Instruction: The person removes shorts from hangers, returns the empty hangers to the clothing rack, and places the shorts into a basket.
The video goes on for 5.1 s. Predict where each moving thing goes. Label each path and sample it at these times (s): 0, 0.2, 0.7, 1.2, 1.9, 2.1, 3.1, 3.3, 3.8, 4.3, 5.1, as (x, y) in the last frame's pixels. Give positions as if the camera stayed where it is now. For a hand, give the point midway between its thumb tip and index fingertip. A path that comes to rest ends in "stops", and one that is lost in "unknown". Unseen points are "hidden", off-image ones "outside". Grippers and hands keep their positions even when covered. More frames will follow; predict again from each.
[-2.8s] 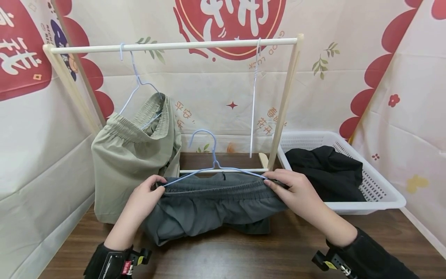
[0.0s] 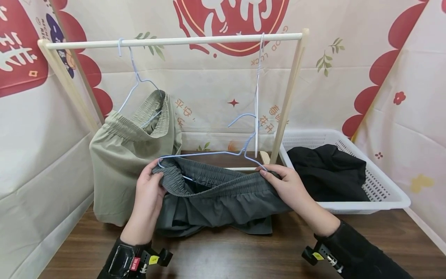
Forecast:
dark gray shorts: (217, 200) (217, 200) (217, 201) (215, 206) (215, 209) (215, 209) (218, 210) stops
blue wire hanger: (230, 163) (230, 163) (229, 165) (228, 170) (225, 175) (223, 177) (218, 174) (214, 173) (208, 173) (206, 172) (209, 173)
left hand: (169, 165) (170, 164) (172, 166) (173, 162) (192, 172) (192, 175) (181, 171) (177, 170) (171, 170) stops
right hand: (266, 170) (266, 171) (266, 173) (261, 176) (257, 180) (257, 181) (267, 178) (269, 178) (272, 181) (274, 181) (265, 190)

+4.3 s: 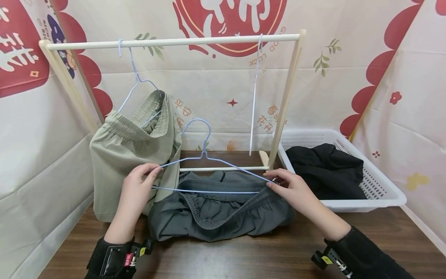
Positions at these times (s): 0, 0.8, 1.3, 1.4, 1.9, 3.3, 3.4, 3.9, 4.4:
blue wire hanger: (205, 170) (208, 172) (211, 176) (211, 176) (212, 178) (232, 155) (232, 151) (237, 141) (234, 125)
left hand: (167, 168) (170, 166) (171, 162) (171, 161) (175, 162) (194, 154) (195, 154) (201, 153) (202, 157)
right hand: (272, 180) (264, 188) (256, 193) (256, 196) (260, 202) (249, 184) (247, 182) (243, 174) (236, 158)

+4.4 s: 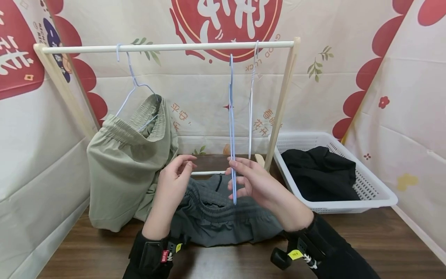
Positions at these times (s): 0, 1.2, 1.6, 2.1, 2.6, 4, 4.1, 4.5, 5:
blue wire hanger: (232, 129) (227, 108) (226, 104) (225, 102) (222, 107) (222, 111) (222, 111) (212, 110) (215, 107)
right hand: (234, 161) (228, 136) (225, 131) (223, 128) (221, 125) (220, 126) (221, 126) (225, 141) (233, 167)

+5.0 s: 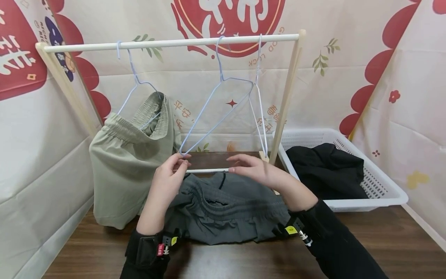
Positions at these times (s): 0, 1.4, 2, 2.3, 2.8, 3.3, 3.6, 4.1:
dark gray shorts: (226, 209) (226, 209) (226, 209) (230, 209) (229, 209) (228, 209) (227, 204) (228, 198)
left hand: (195, 159) (204, 168) (205, 175) (201, 183) (191, 189) (191, 191) (187, 184) (187, 169)
right hand: (236, 164) (261, 188) (264, 195) (265, 201) (270, 205) (275, 201) (281, 190) (285, 173)

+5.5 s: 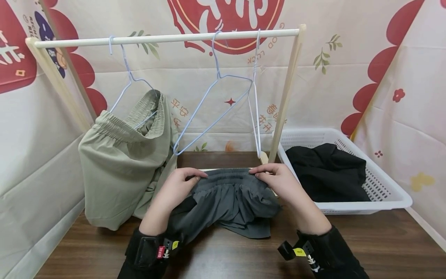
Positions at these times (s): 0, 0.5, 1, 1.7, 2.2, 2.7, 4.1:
left hand: (211, 176) (218, 179) (227, 181) (230, 181) (229, 180) (229, 180) (227, 183)
right hand: (261, 172) (255, 174) (247, 176) (239, 181) (238, 182) (234, 184) (230, 186)

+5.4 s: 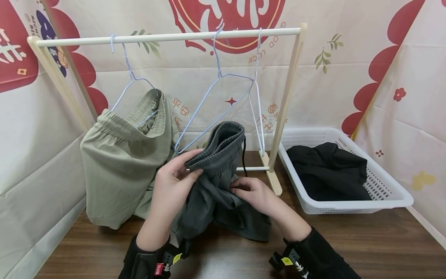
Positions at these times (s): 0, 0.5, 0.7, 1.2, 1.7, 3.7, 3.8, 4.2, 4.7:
dark gray shorts: (216, 186) (214, 184) (212, 183) (214, 179) (219, 171) (245, 146) (231, 143) (210, 156) (222, 160)
left hand: (209, 160) (203, 159) (202, 157) (207, 145) (214, 126) (242, 125) (227, 124) (174, 119) (153, 128)
right hand: (238, 189) (240, 182) (238, 185) (235, 187) (228, 191) unknown

